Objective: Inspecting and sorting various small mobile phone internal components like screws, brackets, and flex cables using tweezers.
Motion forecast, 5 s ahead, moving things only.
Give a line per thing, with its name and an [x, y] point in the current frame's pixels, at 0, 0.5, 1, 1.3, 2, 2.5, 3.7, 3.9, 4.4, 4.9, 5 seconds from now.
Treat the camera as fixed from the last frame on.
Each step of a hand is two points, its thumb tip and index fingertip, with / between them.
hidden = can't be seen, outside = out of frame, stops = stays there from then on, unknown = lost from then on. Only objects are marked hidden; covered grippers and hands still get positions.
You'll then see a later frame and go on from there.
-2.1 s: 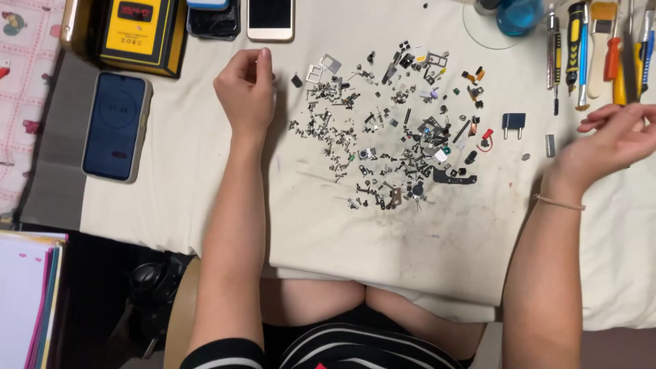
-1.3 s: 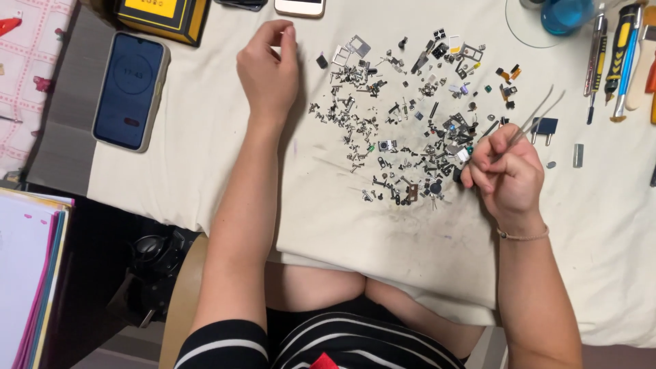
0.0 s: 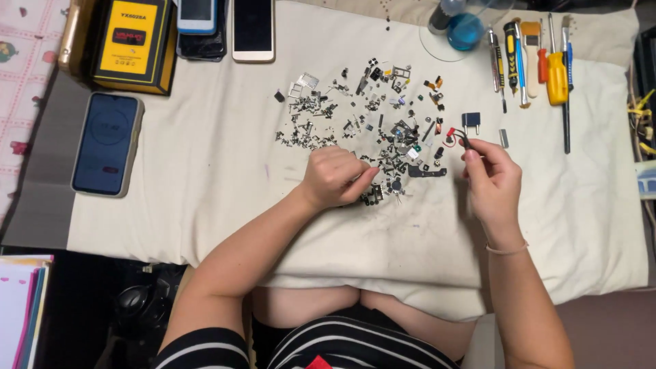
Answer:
curved metal tweezers: [465, 142] [417, 117] [422, 118] [420, 122] [481, 73] [519, 81] [513, 137] [516, 117] [500, 141] stops
dark grey SIM tray: [404, 132] [404, 132] [404, 132] [406, 126] [466, 73] stops
grey rectangular metal strip: [503, 137] [503, 137] [503, 137] [503, 137] hidden hidden [503, 127] [487, 131] stops
left hand: [375, 168]/[367, 175] [395, 195]/[380, 196] [367, 160]/[354, 163] [418, 218]/[405, 217] [425, 286]/[460, 239] [427, 282]/[465, 237] [426, 273]/[468, 233] stops
right hand: [471, 152]/[466, 141] [425, 116]/[422, 113] [430, 120]/[429, 114] [428, 125]/[428, 123] [494, 81]/[488, 79] [519, 82]/[514, 77] [519, 146]/[520, 142] [522, 125]/[522, 122] [501, 147]/[504, 139] stops

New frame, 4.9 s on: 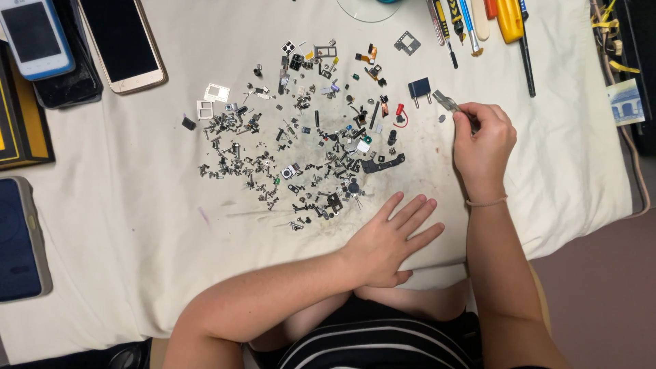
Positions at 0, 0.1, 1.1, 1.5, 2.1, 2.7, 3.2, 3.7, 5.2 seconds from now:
curved metal tweezers: [456, 109] [457, 108] [442, 53] [453, 57] [392, 97] [353, 41] [325, 42] [325, 36] [440, 44]
grey rectangular metal strip: [443, 99] [445, 99] [429, 41] stops
left hand: [409, 274]/[443, 224] [408, 275]/[443, 225] [409, 276]/[442, 227] [409, 276]/[441, 227] [409, 277]/[441, 226] [412, 279]/[436, 231] [409, 278]/[432, 232] [411, 277]/[432, 230] [410, 275]/[441, 225]
right hand: [459, 113]/[461, 110] [461, 113]/[463, 110] [445, 57]/[444, 52] [459, 65]/[458, 54] [405, 96]/[397, 96] [351, 44]/[346, 37] [332, 45]/[329, 38] [338, 43]/[324, 29] [451, 49]/[440, 45]

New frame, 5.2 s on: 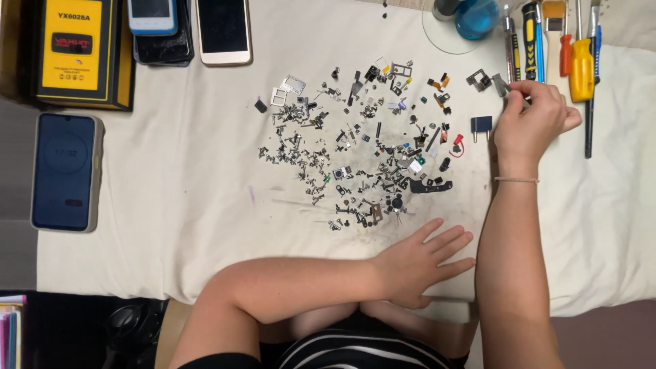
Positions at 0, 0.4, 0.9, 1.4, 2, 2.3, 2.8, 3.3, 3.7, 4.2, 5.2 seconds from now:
curved metal tweezers: [509, 89] [488, 67] [389, 68] [388, 72] [447, 50] [518, 72] [480, 49] [378, 82] stops
small black piece with white dots: [372, 73] [372, 73] [372, 73] [371, 77] [457, 76] [497, 76] [491, 77] [485, 78] stops
left hand: [428, 303]/[472, 261] [427, 305]/[472, 262] [430, 304]/[454, 266] [428, 306]/[460, 265] [428, 303]/[468, 260] [428, 303]/[472, 259] [428, 303]/[471, 260] [429, 306]/[463, 265] stops
right hand: [519, 96]/[509, 90] [499, 83]/[494, 67] [398, 70]/[392, 68] [402, 73]/[395, 73] [467, 55]/[456, 51] [550, 84]/[525, 83] [499, 58]/[487, 47] [388, 89]/[382, 84] [386, 91]/[380, 91] [389, 91]/[383, 88] [390, 88]/[390, 71]

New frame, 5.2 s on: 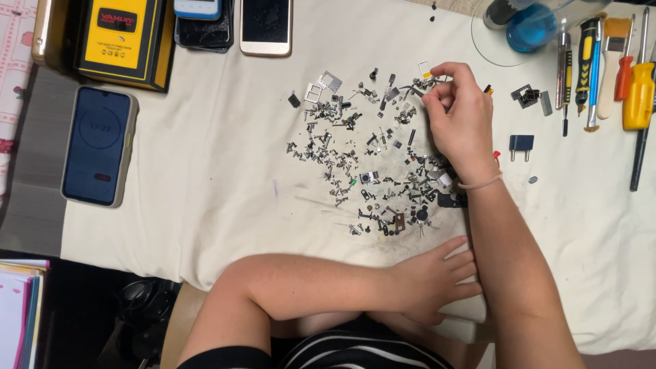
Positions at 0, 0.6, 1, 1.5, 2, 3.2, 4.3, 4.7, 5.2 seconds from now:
curved metal tweezers: [416, 91] [413, 90] [581, 82] [573, 108] [516, 77] [346, 79] [344, 79] [494, 69] [565, 103]
dark flat metal bracket: [392, 93] [394, 91] [554, 73] hidden hidden hidden hidden hidden hidden
silver SIM tray with plate: [329, 81] [329, 81] [329, 81] [329, 81] [329, 81] [329, 81] [333, 73] [485, 60] [555, 92]
left hand: [441, 323]/[483, 285] [442, 322]/[485, 285] [440, 321]/[492, 284] [439, 321]/[492, 285] [440, 320]/[492, 284] [446, 318]/[460, 287] [446, 319]/[457, 289] [442, 323]/[473, 286] [439, 319]/[487, 285]
right hand: [431, 95]/[434, 77] [427, 94]/[438, 85] [593, 90]/[631, 88] [583, 115]/[583, 99] [528, 92]/[523, 84] [355, 83]/[353, 81] [355, 80]/[351, 84] [507, 79]/[498, 72] [575, 111]/[567, 105]

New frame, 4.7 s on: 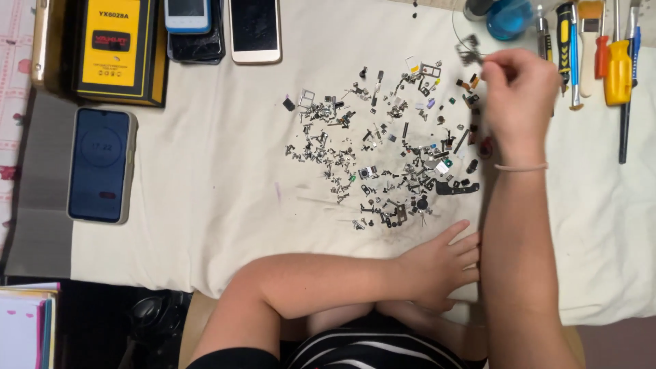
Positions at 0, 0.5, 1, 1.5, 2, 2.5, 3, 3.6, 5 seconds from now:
curved metal tweezers: [479, 57] [549, 84] [512, 70] [319, 91] [326, 81] [521, 74] [558, 90] [515, 80] [418, 119]
silver SIM tray with plate: [468, 49] [538, 75] [528, 79] [514, 84] [514, 84] hidden hidden hidden hidden
silver open SIM tray frame: [306, 98] [306, 98] [306, 98] [306, 98] [309, 89] [500, 67] [519, 82] stops
left hand: [452, 308]/[479, 270] [449, 306]/[492, 267] [451, 307]/[488, 268] [457, 301]/[454, 287] [457, 301]/[452, 288] [453, 306]/[491, 268] [453, 305]/[494, 270] [453, 307]/[491, 270] [457, 309]/[473, 276]
right hand: [491, 66]/[482, 60] [559, 91]/[552, 86] [524, 84]/[518, 75] [329, 92]/[325, 91] [338, 83]/[332, 84] [536, 84]/[528, 77] [563, 99]/[562, 90] [520, 94]/[520, 82] [430, 124]/[423, 115]

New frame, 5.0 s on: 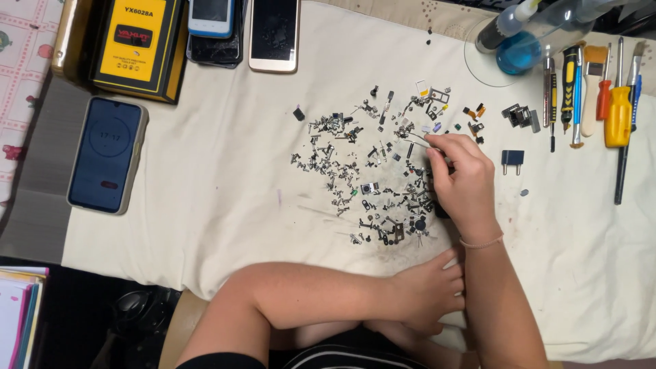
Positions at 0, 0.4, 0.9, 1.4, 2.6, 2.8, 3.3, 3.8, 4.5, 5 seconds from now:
curved metal tweezers: [421, 141] [406, 149] [401, 152] [385, 189] [429, 216] [517, 150] [566, 127] [564, 126] [497, 159] [491, 164]
brown metal SIM tray: [398, 232] [398, 232] [398, 232] [398, 232] [412, 225] [496, 149] [509, 134] [524, 118] stops
small silver camera module: [369, 189] [369, 189] [369, 189] [368, 188] [367, 169] stops
left hand: [443, 332]/[463, 300] [445, 329]/[462, 299] [444, 329]/[458, 301] [443, 330]/[462, 299] [438, 326]/[486, 295] stops
right hand: [432, 148]/[426, 139] [426, 153]/[417, 152] [416, 156]/[409, 153] [397, 190]/[387, 190] [440, 216]/[435, 215] [531, 162]/[527, 154] [569, 137]/[572, 128] [530, 153]/[525, 130] [487, 144]/[489, 137] [483, 146]/[496, 133]

